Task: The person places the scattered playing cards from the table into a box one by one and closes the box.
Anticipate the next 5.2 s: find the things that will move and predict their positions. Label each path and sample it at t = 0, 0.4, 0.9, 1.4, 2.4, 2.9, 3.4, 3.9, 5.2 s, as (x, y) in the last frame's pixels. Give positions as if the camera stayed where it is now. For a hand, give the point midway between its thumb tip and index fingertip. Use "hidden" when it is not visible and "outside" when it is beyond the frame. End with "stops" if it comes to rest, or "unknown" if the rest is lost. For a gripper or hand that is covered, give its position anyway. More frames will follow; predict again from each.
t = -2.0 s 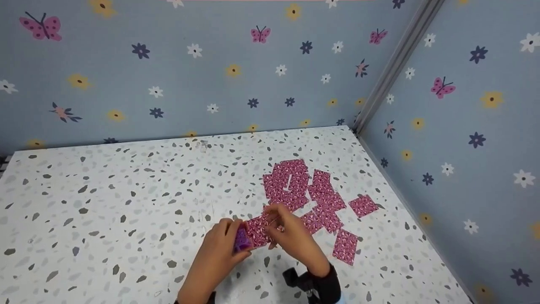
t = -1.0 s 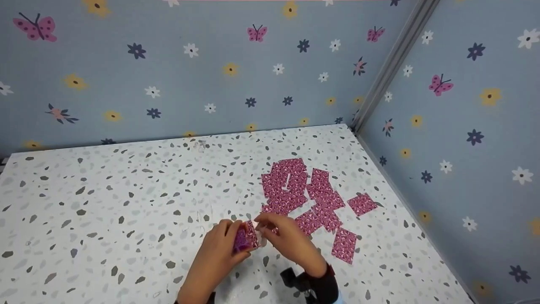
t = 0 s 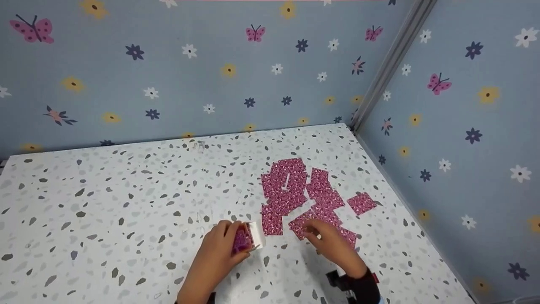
pink patterned playing card: (347, 241) (342, 244) (343, 244) (343, 253) (338, 246) (322, 239) (293, 225) (270, 222) (263, 231)
right hand: (296, 226) (328, 238) (338, 237) (343, 245) (338, 231) (320, 222) (294, 205) (276, 207) (259, 214)

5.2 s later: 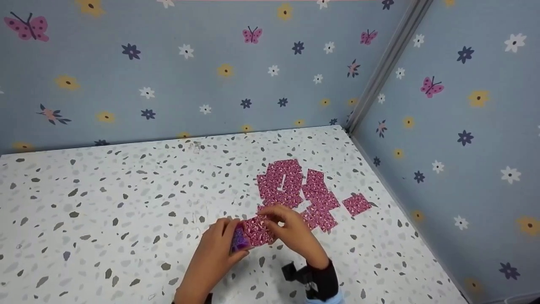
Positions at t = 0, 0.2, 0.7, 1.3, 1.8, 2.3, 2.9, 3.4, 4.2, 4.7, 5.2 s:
left hand: (240, 232) (240, 233) (239, 234) (241, 232) (241, 233) (241, 233) (238, 233) (231, 232) stops
right hand: (255, 214) (254, 216) (251, 216) (248, 220) (248, 221) (253, 216) (314, 208) (341, 201) (352, 196) (356, 200) (362, 204)

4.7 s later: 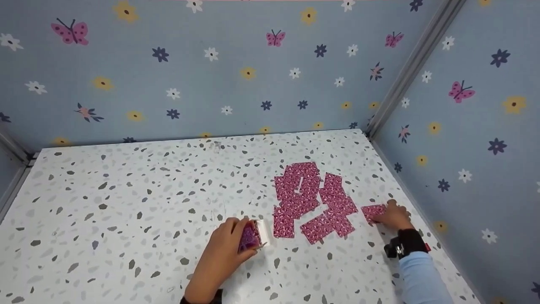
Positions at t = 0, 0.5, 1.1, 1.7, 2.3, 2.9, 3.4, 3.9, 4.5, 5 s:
pink patterned playing card: (375, 214) (376, 215) (378, 213) (360, 201) (312, 202) (281, 218) (276, 225) (277, 226) (272, 227) (268, 230)
right hand: (375, 206) (381, 211) (385, 204) (362, 189) (315, 190) (287, 204) (278, 209) (278, 211) (273, 212) (264, 218)

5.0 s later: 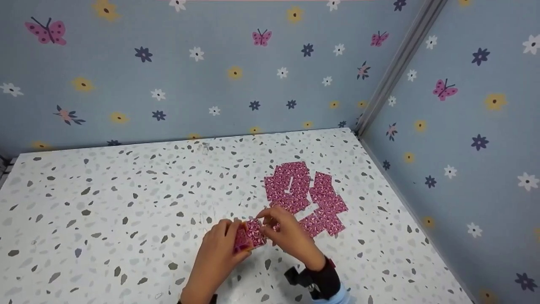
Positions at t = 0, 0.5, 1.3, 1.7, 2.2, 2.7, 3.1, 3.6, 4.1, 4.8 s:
pink patterned playing card: (332, 222) (332, 222) (332, 222) (331, 222) (330, 222) (331, 219) (331, 219) (333, 217) (332, 211) (303, 211)
right hand: (253, 220) (254, 220) (253, 224) (290, 201) (332, 212) (322, 213) (327, 217) (336, 203) (331, 199) (302, 195)

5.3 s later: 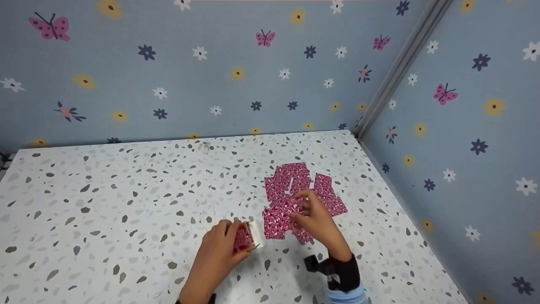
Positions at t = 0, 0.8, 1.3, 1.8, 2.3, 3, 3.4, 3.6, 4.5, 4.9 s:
pink patterned playing card: (283, 218) (261, 230) (259, 232) (256, 233) (252, 235) hidden hidden hidden hidden hidden
right hand: (286, 203) (262, 216) (256, 220) (254, 220) (250, 228) (269, 215) (301, 211) (308, 214) (303, 224) (305, 229)

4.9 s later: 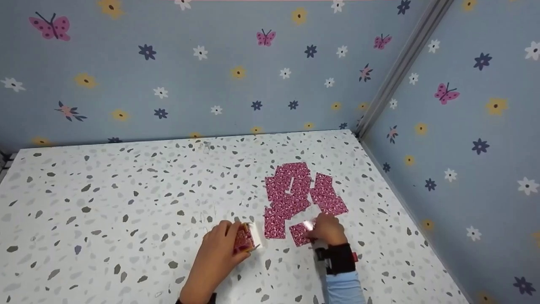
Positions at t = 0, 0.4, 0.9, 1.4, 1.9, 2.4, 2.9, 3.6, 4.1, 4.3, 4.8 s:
pink patterned playing card: (305, 232) (308, 231) (309, 227) (292, 223) (274, 225) (266, 230) (265, 230) (263, 230) (259, 232) (256, 233) (251, 235)
right hand: (305, 229) (314, 221) (309, 209) (298, 207) (281, 211) (272, 216) (269, 216) (266, 213) (258, 218) (255, 221) (251, 228)

